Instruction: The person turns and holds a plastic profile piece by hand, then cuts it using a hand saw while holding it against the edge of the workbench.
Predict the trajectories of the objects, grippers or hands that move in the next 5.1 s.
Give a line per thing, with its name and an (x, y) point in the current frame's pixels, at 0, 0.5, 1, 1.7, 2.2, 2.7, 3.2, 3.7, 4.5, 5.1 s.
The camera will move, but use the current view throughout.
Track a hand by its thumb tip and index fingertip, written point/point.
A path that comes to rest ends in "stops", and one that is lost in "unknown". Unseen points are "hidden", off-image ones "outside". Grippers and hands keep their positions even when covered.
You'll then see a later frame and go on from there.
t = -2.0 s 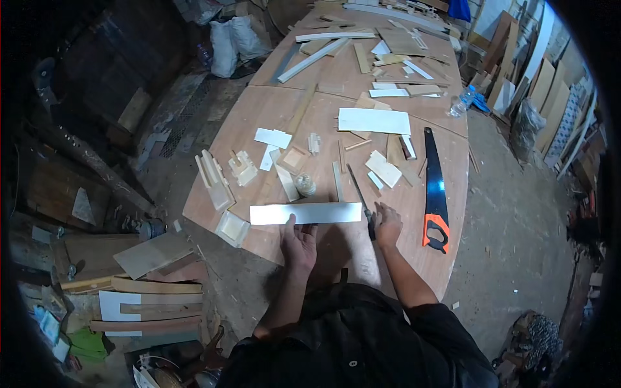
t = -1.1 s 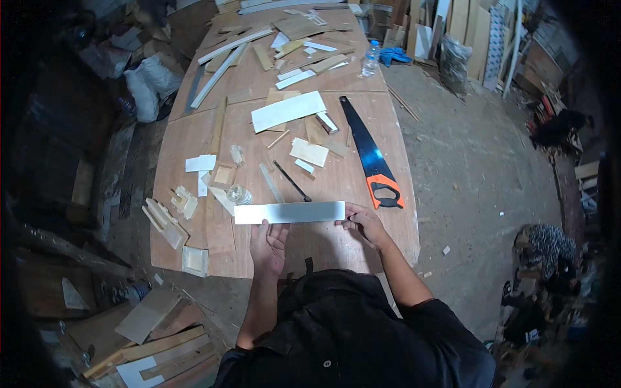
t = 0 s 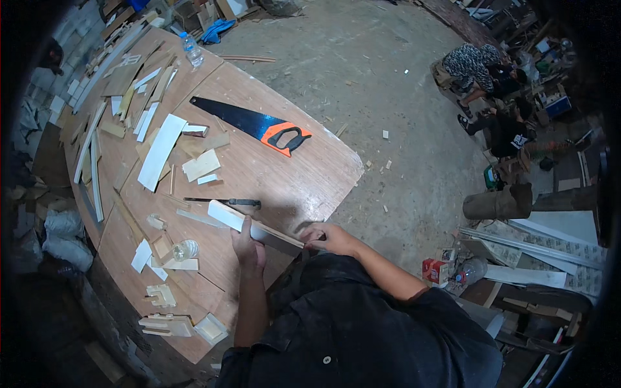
white plastic profile piece: (255, 228) (259, 205) (262, 202) (267, 221) (299, 169) (323, 158) (323, 157) (314, 167) (336, 153) (337, 151)
hand saw with orange handle: (252, 123) (252, 123) (252, 123) (251, 122) (301, 95) (405, 105) (421, 130) (423, 154) (435, 159) (430, 153)
left hand: (246, 218)/(242, 210) (252, 195)/(244, 192) (258, 192)/(244, 192) (270, 214)/(253, 216) (309, 174)/(287, 156) (329, 164)/(328, 146) (316, 169)/(306, 149) (321, 188)/(312, 182) (339, 163)/(332, 146) (341, 160)/(330, 144)
right hand: (309, 245)/(303, 236) (335, 227)/(335, 226) (328, 192)/(331, 191) (290, 153)/(287, 149) (340, 134)/(339, 126) (415, 149)/(415, 146) (430, 177)/(433, 177) (429, 203)/(433, 203) (436, 206)/(438, 206) (430, 202)/(432, 201)

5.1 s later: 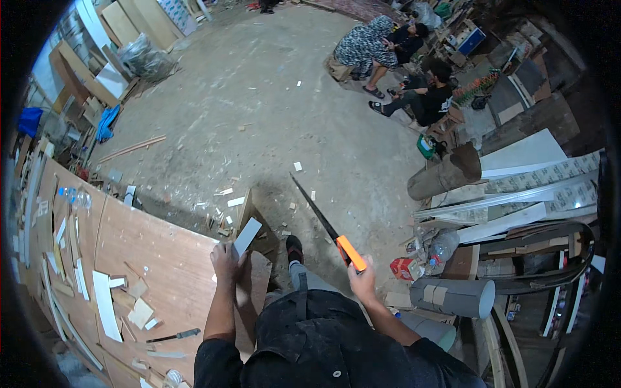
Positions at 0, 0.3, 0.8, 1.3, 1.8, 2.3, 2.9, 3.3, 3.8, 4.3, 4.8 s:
hand saw with orange handle: (328, 227) (317, 226) (297, 218) (287, 221) (282, 222) (274, 222) (270, 220) (268, 227) (261, 231) (260, 224) (251, 236)
right hand: (352, 265)/(355, 263) (341, 263)/(344, 260) (323, 256)/(325, 251) (313, 257)/(316, 251) (309, 257)/(313, 252) (302, 257)/(305, 249) (298, 258)/(301, 247) (298, 263)/(302, 254) (292, 268)/(294, 257) (298, 260)/(302, 257) (289, 266)/(294, 261)

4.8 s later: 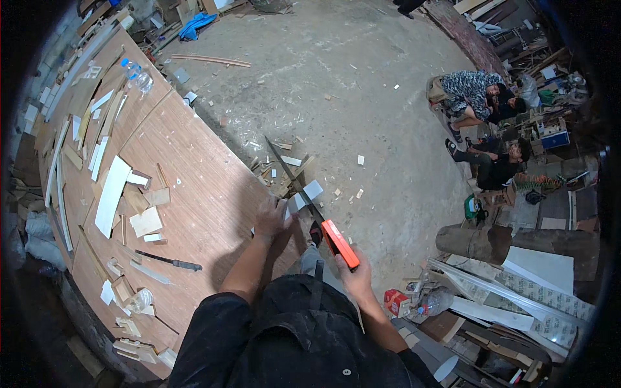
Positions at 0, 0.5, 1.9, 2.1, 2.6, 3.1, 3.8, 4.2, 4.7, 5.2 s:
white plastic profile piece: (290, 207) (288, 204) (285, 208) (285, 207) (286, 204) (309, 144) (282, 201) (283, 202) stops
hand saw with orange handle: (313, 210) (304, 206) (381, 188) (381, 188) (383, 187) (401, 177) (377, 181) (364, 186) (345, 193) (312, 211)
left hand: (294, 214)/(284, 201) (295, 210)/(282, 201) (287, 221)/(291, 202) (281, 223)/(287, 205) (287, 217)/(276, 203) (310, 151)/(314, 164) (286, 213)/(272, 201) (285, 215)/(272, 201) (288, 216)/(276, 200) (289, 215)/(277, 203)
right hand: (336, 257)/(341, 253) (334, 248)/(341, 244) (404, 224)/(404, 223) (405, 223)/(405, 223) (404, 221)/(403, 221) (416, 216)/(415, 215) (400, 215)/(398, 215) (393, 220)/(393, 218) (377, 231)/(378, 225) (345, 249)/(349, 242)

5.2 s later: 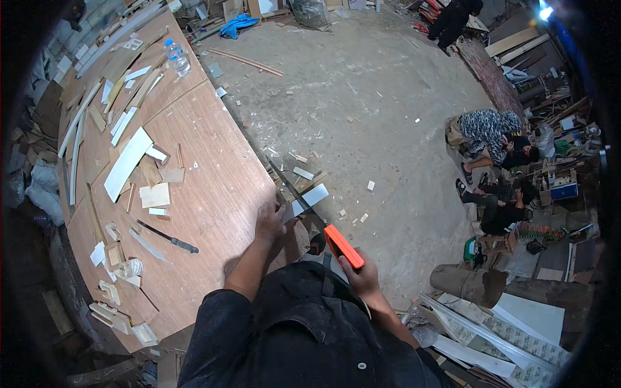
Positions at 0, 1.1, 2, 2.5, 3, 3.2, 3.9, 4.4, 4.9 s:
hand saw with orange handle: (316, 217) (305, 218) (302, 215) (299, 213) stops
right hand: (340, 259)/(345, 254) (328, 257)/(334, 255) (322, 252)/(328, 246) (317, 248)/(328, 246) (315, 248)/(326, 245) (314, 247)/(325, 246) (315, 246)/(323, 245) stops

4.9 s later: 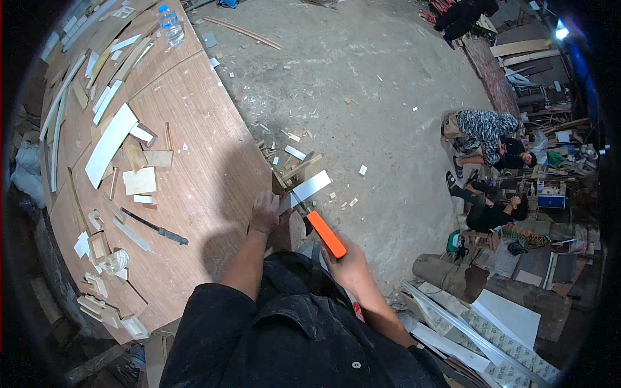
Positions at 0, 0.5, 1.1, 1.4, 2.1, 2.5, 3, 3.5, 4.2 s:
hand saw with orange handle: (302, 206) (302, 211) (308, 218) (307, 220) (313, 225) (313, 231) (321, 242) (340, 270) (345, 263)
left hand: (289, 207)/(277, 201) (287, 206)/(275, 201) (286, 207)/(276, 201) (289, 209)/(277, 201) (286, 207)/(278, 202) (279, 209)/(277, 202) (277, 211)/(275, 201) (281, 205)/(277, 195) (289, 206)/(279, 194)
right hand: (322, 247)/(329, 241) (324, 252)/(330, 245) (329, 258)/(335, 254) (327, 262)/(335, 257) (332, 273)/(337, 266) (333, 277)/(338, 271) (338, 286)/(342, 285) (367, 317)/(372, 318) (373, 323)/(385, 310)

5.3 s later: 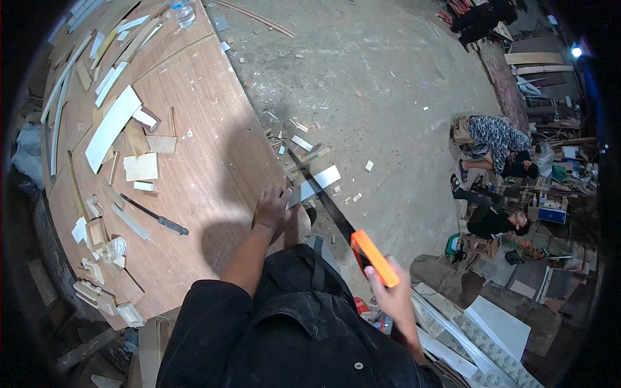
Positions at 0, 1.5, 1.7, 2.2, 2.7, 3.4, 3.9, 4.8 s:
hand saw with orange handle: (342, 222) (314, 212) (337, 246) (372, 279) (342, 230) (325, 221) (327, 223) (323, 226)
right hand: (369, 269)/(375, 272) (333, 257)/(341, 254) (360, 303)/(367, 298) (400, 340)/(408, 342) (365, 282)/(373, 290) (346, 265)/(354, 269) (347, 267)/(354, 271) (344, 271)/(352, 272)

